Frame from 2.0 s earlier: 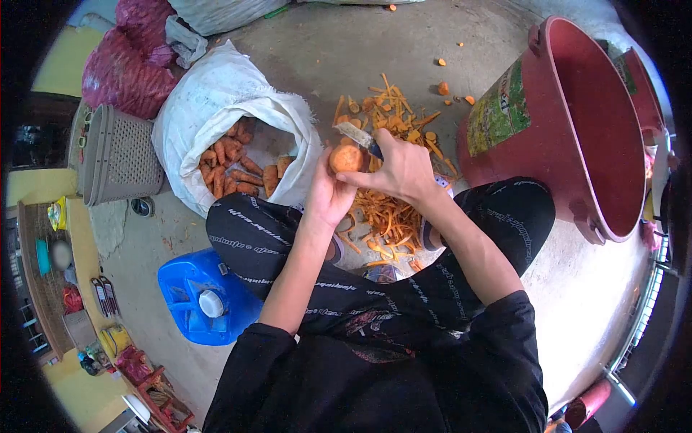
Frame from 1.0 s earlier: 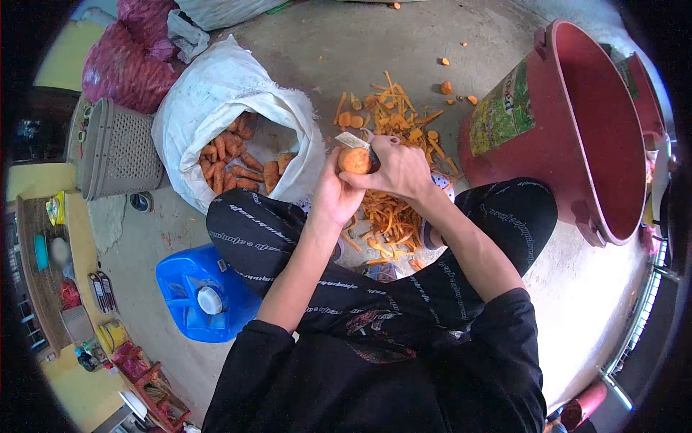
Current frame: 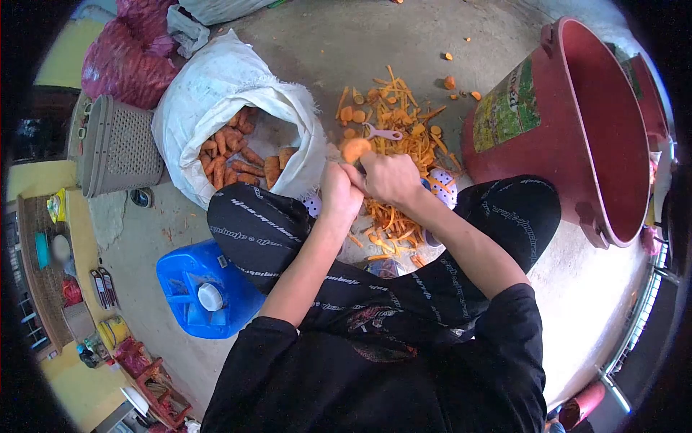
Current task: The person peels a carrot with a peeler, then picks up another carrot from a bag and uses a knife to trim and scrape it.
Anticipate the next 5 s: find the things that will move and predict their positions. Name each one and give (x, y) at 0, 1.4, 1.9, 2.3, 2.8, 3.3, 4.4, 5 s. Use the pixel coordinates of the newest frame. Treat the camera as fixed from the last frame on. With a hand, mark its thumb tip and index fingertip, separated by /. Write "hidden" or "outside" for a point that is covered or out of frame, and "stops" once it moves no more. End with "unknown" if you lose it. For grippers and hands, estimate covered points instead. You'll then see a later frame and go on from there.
thick carrot piece: (353, 153) (345, 152) (341, 150) (338, 153) (346, 154) (352, 141) (376, 175) (374, 179)
knife with dark blue handle: (351, 160) (359, 142) (349, 167) (392, 158) (401, 177) (408, 190) stops
pink peeler: (381, 133) (381, 133) (381, 133) (381, 133) (381, 133) (373, 124) (422, 151) (395, 158)
left hand: (334, 146)/(347, 140) (337, 147)/(349, 138) (329, 149)/(341, 141) (315, 147)/(332, 141) (330, 140)/(340, 142) (339, 135)/(353, 131) (362, 150)/(382, 153) (360, 154)/(376, 156)
right hand: (343, 174)/(375, 169) (346, 173)/(383, 147) (343, 182)/(369, 167) (389, 177)/(395, 147) (405, 186)/(406, 175) (390, 134)/(391, 128) (428, 98)/(427, 106) (394, 108)/(402, 114)

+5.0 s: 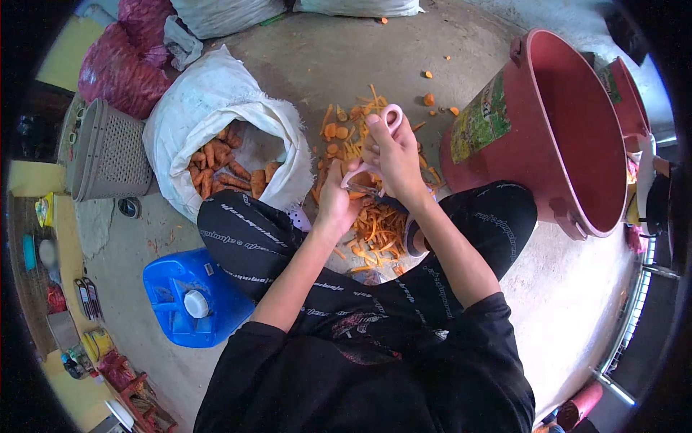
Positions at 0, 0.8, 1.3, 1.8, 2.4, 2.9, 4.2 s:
thick carrot piece: (356, 184) (350, 181) (350, 181) (365, 192) (352, 184) (365, 198) (362, 192)
pink peeler: (373, 157) (380, 151) (372, 163) (389, 113) (373, 162) (379, 124) (383, 115)
left hand: (343, 161)/(357, 163) (333, 158)/(355, 160) (330, 160)/(348, 171) (344, 168)/(371, 179) (336, 162)/(350, 176) (343, 173)/(361, 185) (343, 171)/(372, 179)
right hand: (373, 117)/(380, 122) (397, 104)/(392, 115) (383, 114)/(380, 128) (376, 98)/(385, 101) (381, 117)/(382, 131) (381, 90)/(380, 101) (376, 108)/(389, 106)

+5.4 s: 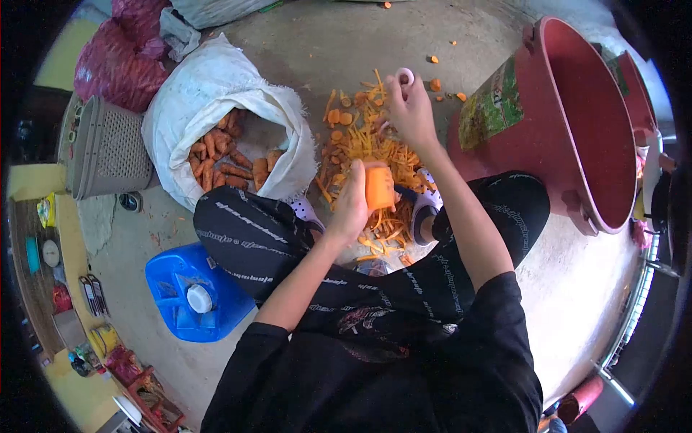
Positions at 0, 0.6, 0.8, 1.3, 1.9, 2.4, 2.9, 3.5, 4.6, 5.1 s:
thick carrot piece: (378, 187) (365, 181) (367, 180) (368, 179) (367, 182) (372, 186) (363, 178) (368, 179) (377, 187) (365, 181)
pink peeler: (397, 106) (386, 151) (384, 151) (403, 105) (384, 152) (395, 100) (386, 155) (396, 106) (392, 115) (393, 142)
left hand: (355, 161)/(386, 170) (346, 153)/(370, 152) (347, 154)/(370, 152) (352, 155)/(372, 161) (347, 155)/(368, 151) (350, 161)/(381, 167) (340, 155)/(368, 153) (341, 155)/(373, 163) (354, 160)/(385, 168) (349, 155)/(369, 153)
right hand: (388, 79)/(396, 85) (399, 99)/(395, 114) (393, 100)/(390, 114) (390, 79)/(400, 86) (393, 103)/(391, 116) (384, 83)/(396, 81) (399, 103)/(395, 118) (389, 79)/(394, 88) (394, 77)/(397, 85) (407, 92)/(404, 105)

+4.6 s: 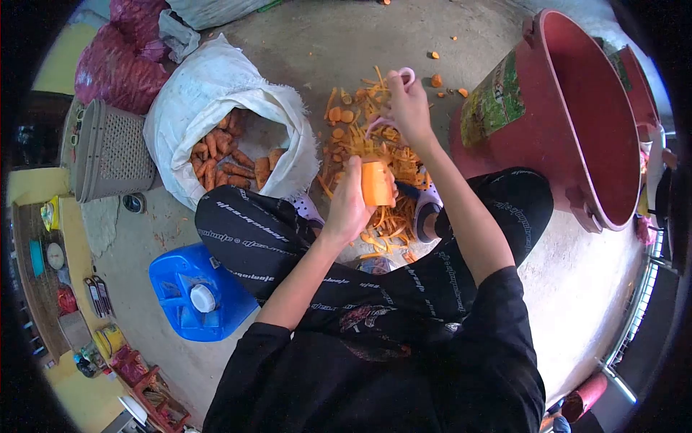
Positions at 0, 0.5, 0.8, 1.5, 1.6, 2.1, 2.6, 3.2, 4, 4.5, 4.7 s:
thick carrot piece: (376, 184) (365, 179) (364, 177) (371, 178) (368, 175) (368, 176) (376, 178) (371, 179) (365, 175) (371, 178) (374, 186)
pink peeler: (391, 111) (391, 139) (382, 155) (400, 97) (400, 121) (389, 153) (399, 94) (385, 157) (398, 152) (385, 155) (384, 126)
left hand: (353, 157)/(384, 165) (348, 153)/(368, 150) (339, 154)/(367, 156) (355, 155)/(372, 160) (351, 152)/(371, 152) (344, 151)/(372, 157) (353, 155)/(382, 162) (340, 152)/(373, 156) (346, 151)/(372, 150) (343, 151)/(373, 154) (352, 159)/(386, 163)
right hand: (393, 74)/(395, 82) (404, 87)/(401, 101) (391, 101)/(389, 117) (388, 75)/(396, 79) (410, 74)/(405, 86) (393, 99)/(395, 114) (387, 74)/(399, 78) (391, 104)/(389, 118) (413, 95)/(409, 113) (385, 100)/(387, 116) (391, 78)/(391, 89)

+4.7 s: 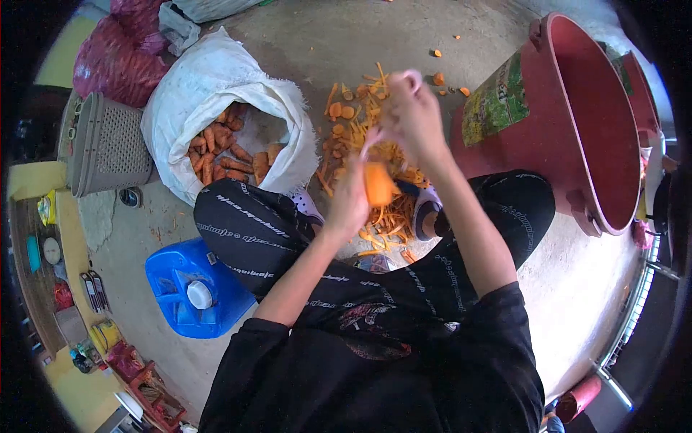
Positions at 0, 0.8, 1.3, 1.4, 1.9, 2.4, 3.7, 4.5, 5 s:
thick carrot piece: (377, 184) (379, 177) (370, 168) (369, 169) (377, 171) (376, 175) (377, 173) (384, 174) (384, 178)
pink peeler: (389, 123) (395, 148) (402, 132) (396, 145) (426, 99) (390, 151) (412, 122) (451, 92) (403, 151)
left hand: (356, 156)/(389, 161) (362, 147)/(388, 148) (353, 144)/(378, 142) (353, 144)/(376, 142) (356, 150)/(387, 152) (351, 147)/(381, 146) (353, 146)/(384, 146) (365, 152)/(390, 162) (362, 149)/(389, 151)
right hand: (398, 74)/(397, 86) (399, 93)/(401, 107) (416, 75)/(415, 91) (405, 89)/(408, 107) (433, 62)/(434, 73) (396, 93)/(397, 110) (424, 72)/(422, 85) (459, 55)/(457, 66) (414, 96)/(412, 109)

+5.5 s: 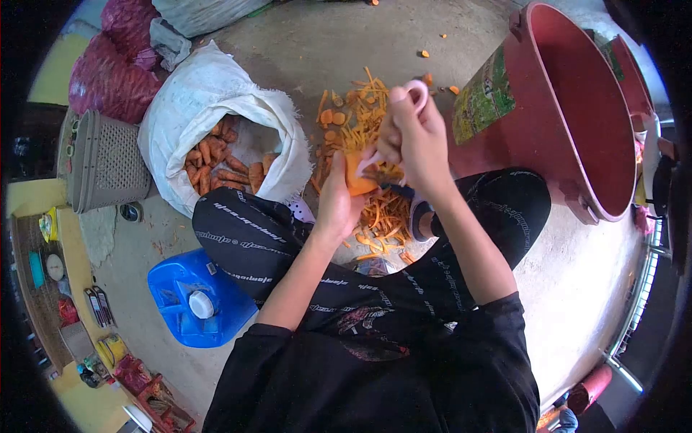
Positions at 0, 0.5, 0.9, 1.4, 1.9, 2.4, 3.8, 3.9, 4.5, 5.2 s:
thick carrot piece: (359, 174) (367, 177) (371, 182) (360, 177) (367, 178) (372, 189) (368, 160) (371, 159) (468, 85) (572, 81)
pink peeler: (388, 144) (417, 103) (385, 144) (379, 155) (396, 130) (424, 91) (375, 195) (375, 194) (424, 153) (573, 142)
left hand: (341, 151)/(368, 153) (340, 153)/(380, 160) (354, 154)/(374, 150) (335, 152)/(366, 151) (340, 152)/(371, 151) (351, 156)/(389, 163) (319, 138)/(326, 130) (328, 136)/(336, 129) (323, 135)/(324, 130) (225, 178)/(226, 175)
right hand: (398, 89)/(399, 105) (430, 57)/(430, 71) (392, 89)/(395, 104) (386, 97)/(389, 114) (413, 73)/(412, 91) (436, 52)/(432, 65) (393, 150)/(358, 161) (394, 150)/(358, 160) (481, 105)/(445, 93) (584, 88)/(568, 76)

